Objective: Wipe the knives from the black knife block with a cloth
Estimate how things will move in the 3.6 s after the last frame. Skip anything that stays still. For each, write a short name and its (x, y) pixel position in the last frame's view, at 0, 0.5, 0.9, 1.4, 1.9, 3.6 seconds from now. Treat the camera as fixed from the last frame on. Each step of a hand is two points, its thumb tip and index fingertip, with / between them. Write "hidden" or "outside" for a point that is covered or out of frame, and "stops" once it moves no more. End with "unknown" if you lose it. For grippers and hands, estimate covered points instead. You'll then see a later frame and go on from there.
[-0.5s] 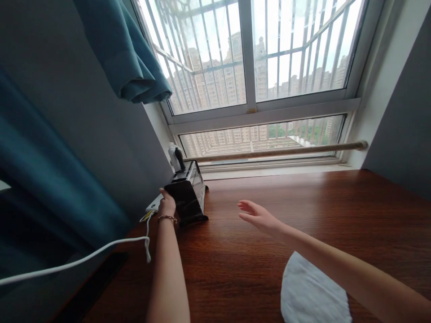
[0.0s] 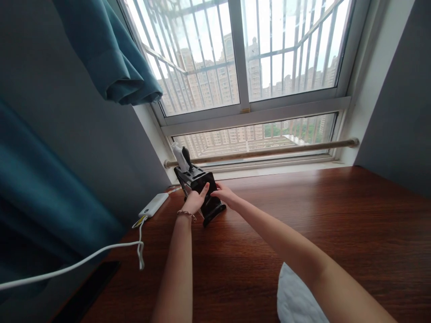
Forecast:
white and black cloth: (296, 298) (296, 298) (296, 298) (296, 298) (296, 298) (419, 155)
black knife block: (201, 193) (229, 193) (263, 193) (266, 191) stops
black-handled honing steel: (187, 159) (221, 155) (256, 150) stops
left hand: (209, 185)/(206, 196) (228, 193)/(232, 191) (261, 196)/(261, 187) (265, 200)/(261, 191) (250, 191)/(242, 184) (258, 156)/(251, 162)
right hand: (209, 191)/(209, 186) (231, 197)/(232, 195) (269, 199)/(265, 194) (273, 291)/(259, 245) (283, 295)/(299, 264) outside

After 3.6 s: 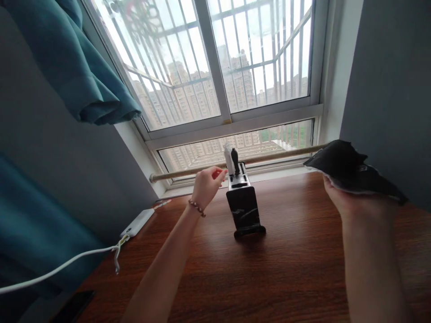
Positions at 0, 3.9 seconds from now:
white and black cloth: (350, 170) (241, 192)
black-handled honing steel: (236, 161) (249, 178)
left hand: (228, 171)/(225, 177) (232, 203)/(234, 210)
right hand: (380, 169)/(379, 161) (248, 189)/(247, 184)

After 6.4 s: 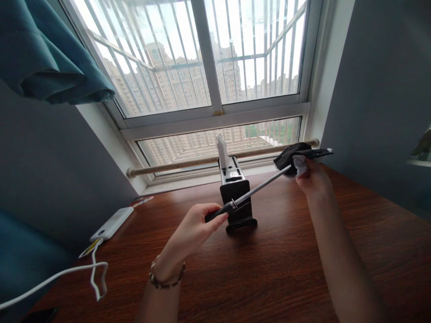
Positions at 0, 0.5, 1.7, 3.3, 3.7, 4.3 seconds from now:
white and black cloth: (298, 159) hidden (281, 169) hidden hidden (273, 174)
black-handled honing steel: (255, 190) (247, 178) (251, 189) (248, 188) (247, 189) (245, 170)
left hand: (231, 214)/(226, 223) (232, 206)/(230, 211) (232, 215)/(231, 219) (223, 210)/(223, 205) (223, 211)/(219, 210) (221, 203)/(217, 196)

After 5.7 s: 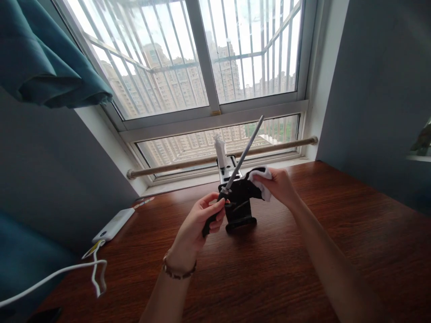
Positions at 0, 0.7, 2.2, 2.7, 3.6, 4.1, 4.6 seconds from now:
white and black cloth: (255, 184) (248, 188) hidden (290, 162) (256, 182) (251, 191) (264, 182)
black-handled honing steel: (236, 171) (248, 183) (253, 189) (250, 189) (244, 186) (246, 184) (250, 189)
left hand: (225, 200)/(224, 204) (232, 205)/(231, 201) (234, 217)/(231, 218) (233, 215)/(229, 222) (234, 207)/(230, 213) (237, 208)/(235, 212) (240, 212)/(237, 213)
right hand: (255, 178)/(258, 182) (245, 192)/(244, 180) unknown

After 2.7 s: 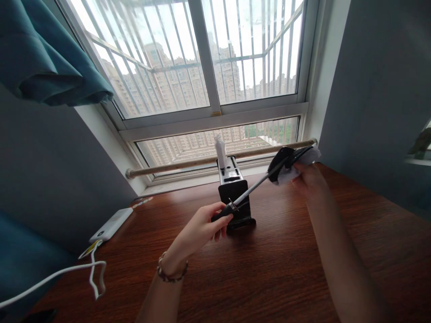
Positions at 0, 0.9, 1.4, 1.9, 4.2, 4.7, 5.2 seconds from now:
white and black cloth: (291, 164) (256, 183) (251, 192) (264, 183) hidden (302, 165) (272, 172)
black-handled honing steel: (251, 190) (244, 187) (247, 185) (251, 190) (254, 192) (254, 201) (244, 193)
left hand: (234, 216)/(230, 223) (235, 208)/(230, 214) (238, 209)/(235, 213) (240, 213)/(238, 214) (229, 218)/(226, 218) (232, 222)/(232, 241) (228, 217)/(221, 221)
right hand: (290, 162)/(296, 160) (252, 179)/(252, 175) (243, 196)/(243, 188) (260, 185)/(259, 177) unknown

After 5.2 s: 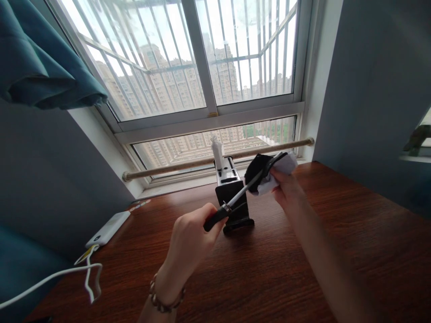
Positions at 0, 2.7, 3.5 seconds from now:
white and black cloth: (268, 172) hidden (243, 193)
left hand: (224, 218)/(217, 223) (218, 210)/(216, 221) (227, 205)/(223, 204)

